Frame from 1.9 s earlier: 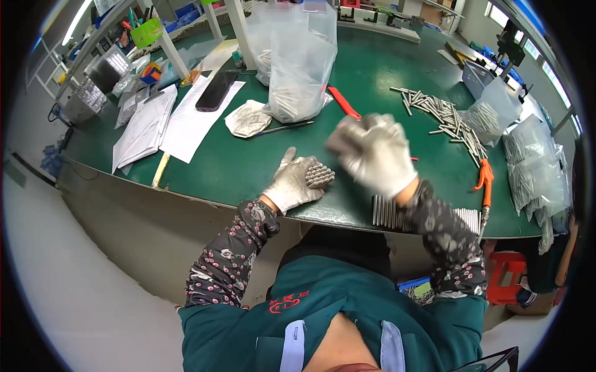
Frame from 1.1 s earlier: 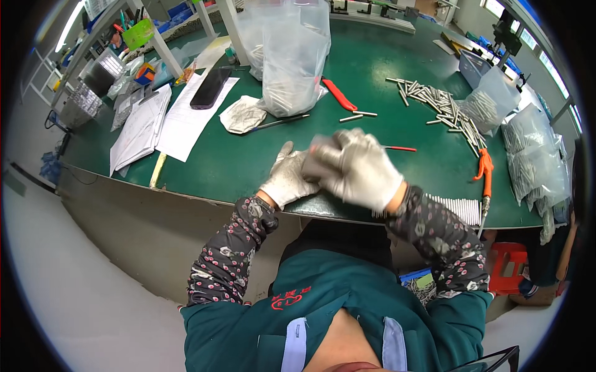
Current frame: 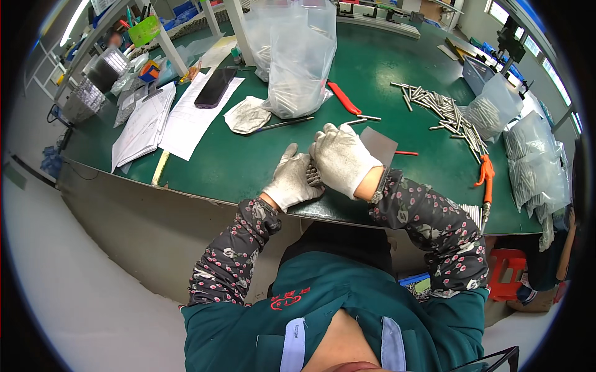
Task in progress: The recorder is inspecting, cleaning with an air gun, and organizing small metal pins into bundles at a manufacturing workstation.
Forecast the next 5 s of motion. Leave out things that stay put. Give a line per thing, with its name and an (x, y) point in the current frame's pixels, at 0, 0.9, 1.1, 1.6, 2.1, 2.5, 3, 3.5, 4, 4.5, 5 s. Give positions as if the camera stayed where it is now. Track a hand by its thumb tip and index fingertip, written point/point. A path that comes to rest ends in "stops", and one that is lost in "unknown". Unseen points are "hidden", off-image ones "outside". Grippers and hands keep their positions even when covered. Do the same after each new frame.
gray-brown sanding block: (378, 147) (378, 147) (378, 147) (356, 145) (360, 124) (327, 165) (330, 168) (384, 154) (384, 154) (370, 152) (357, 129)
left hand: (323, 193)/(319, 165) (325, 196)/(317, 162) (323, 197)/(316, 165) (323, 195)/(318, 163) (321, 194)/(318, 163) (322, 195)/(317, 160) (321, 194)/(318, 161) (326, 190)/(321, 165) (334, 186)/(329, 152) (329, 183)/(324, 161) (328, 181)/(322, 160)
right hand: (324, 163)/(327, 157) (319, 166)/(323, 158) (324, 159)/(329, 148) (355, 172)/(355, 135) (348, 152)/(348, 127) (346, 164)/(338, 140) (342, 178)/(338, 155) (326, 181)/(331, 159) (317, 176)/(322, 158) (366, 167)/(375, 133) (346, 156)/(339, 136)

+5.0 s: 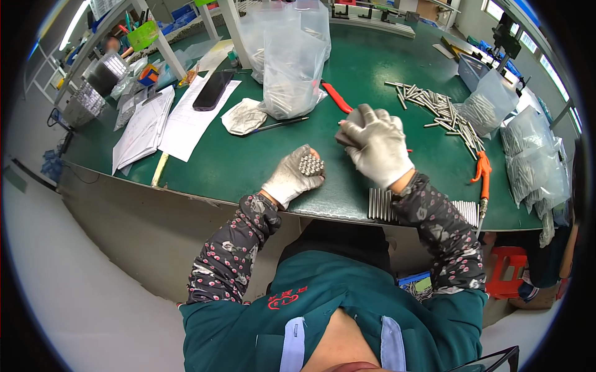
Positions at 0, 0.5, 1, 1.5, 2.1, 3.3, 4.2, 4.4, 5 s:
bundle of metal pins: (311, 166) (298, 172) (299, 170) (310, 168) (321, 169) (320, 170) stops
gray-brown sanding block: (350, 129) (378, 146) stops
orange air gun: (483, 170) (483, 170) (483, 172) (517, 234) (476, 258) (385, 189) (398, 197) (402, 199) (399, 206)
left hand: (325, 182)/(319, 161) (310, 187)/(305, 166) (311, 186)/(307, 163) (321, 185)/(317, 164) (328, 187)/(325, 167) stops
right hand: (340, 156)/(334, 136) (391, 149)/(398, 128) (479, 186)/(484, 190) (513, 242)/(498, 215) (451, 277)/(451, 246) (387, 225)/(391, 203) (404, 224)/(407, 209) (405, 229)/(409, 213) (403, 232)/(410, 213)

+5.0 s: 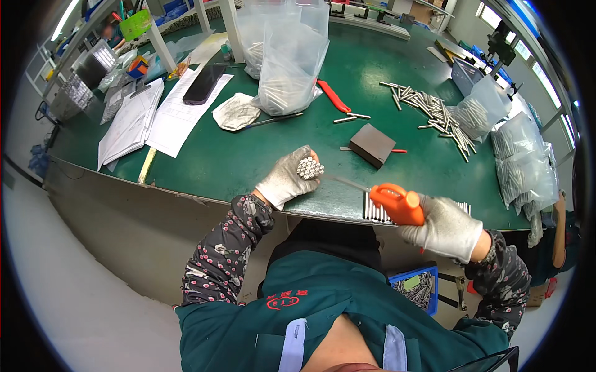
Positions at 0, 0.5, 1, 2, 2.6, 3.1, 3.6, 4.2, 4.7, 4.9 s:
orange air gun: (398, 204) (391, 206) (394, 191) (392, 190) (404, 201) (397, 204) (386, 195) (385, 197) (472, 151) (469, 156)
right hand: (400, 230)/(405, 211) (392, 234)/(397, 210) (398, 218)/(400, 201) (390, 222)/(393, 202) (406, 227)/(407, 208) (400, 228)/(404, 206) (387, 228)/(393, 206) (390, 218)/(394, 199) (465, 159)/(466, 156) (464, 165)/(466, 160)

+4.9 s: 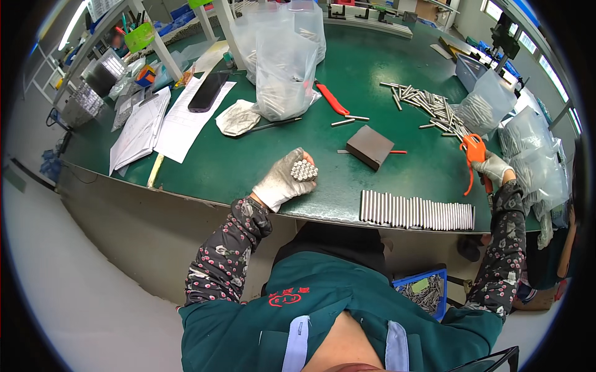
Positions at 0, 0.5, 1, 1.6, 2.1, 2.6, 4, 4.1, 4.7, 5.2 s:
gray-brown sanding block: (370, 147) (370, 147) (370, 147) (357, 146) (338, 141) (355, 148) (362, 149) stops
thin red-handled metal file: (394, 152) (394, 152) (394, 152) (394, 152) (394, 152) (394, 152) (394, 152) (394, 152) (393, 141) (347, 174)
right hand: (470, 165)/(472, 160) (465, 170)/(472, 164) (473, 164)/(481, 161) (357, 160)/(361, 130) (332, 157)/(334, 144) (353, 159)/(356, 142) (351, 143)/(347, 134) (390, 136)/(383, 131) (407, 147)/(399, 141) (376, 190)/(359, 172)

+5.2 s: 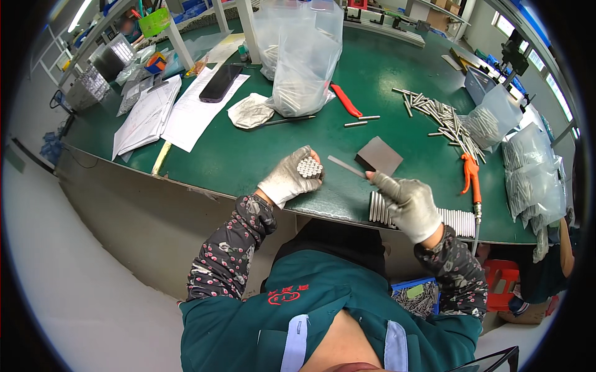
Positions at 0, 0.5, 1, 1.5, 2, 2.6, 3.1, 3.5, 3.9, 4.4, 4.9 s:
thin red-handled metal file: (362, 175) (357, 174) (355, 160) (354, 170) (353, 170) (369, 157) (342, 151) (334, 156) (340, 149) stops
right hand: (386, 193)/(371, 174) (380, 186)/(367, 171) (364, 165)/(365, 162) (366, 173)/(367, 171) (363, 173)/(364, 170) (378, 163)/(374, 158) (346, 153)/(356, 146) (337, 159)/(347, 150) (344, 153)/(353, 145) (342, 153)/(351, 148) (345, 155)/(355, 151)

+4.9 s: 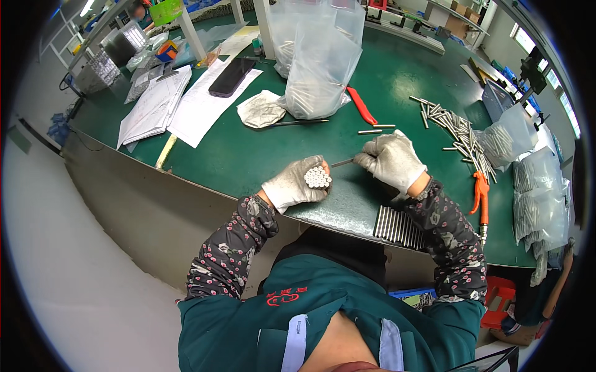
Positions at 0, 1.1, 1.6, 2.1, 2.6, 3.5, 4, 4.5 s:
gray-brown sanding block: (386, 163) (386, 163) (386, 163) (386, 163) (386, 163) (386, 163) (332, 178) (336, 165)
thin red-handled metal file: (352, 161) (339, 169) (340, 163) (338, 169) (353, 168) (415, 147) (423, 160) (423, 160)
right hand: (355, 163)/(365, 160) (345, 168)/(359, 170) (344, 163)/(352, 168) (341, 171)/(351, 174) (355, 169)/(368, 172) (415, 156)/(419, 142) (339, 190)/(339, 158) (342, 171)/(345, 151)

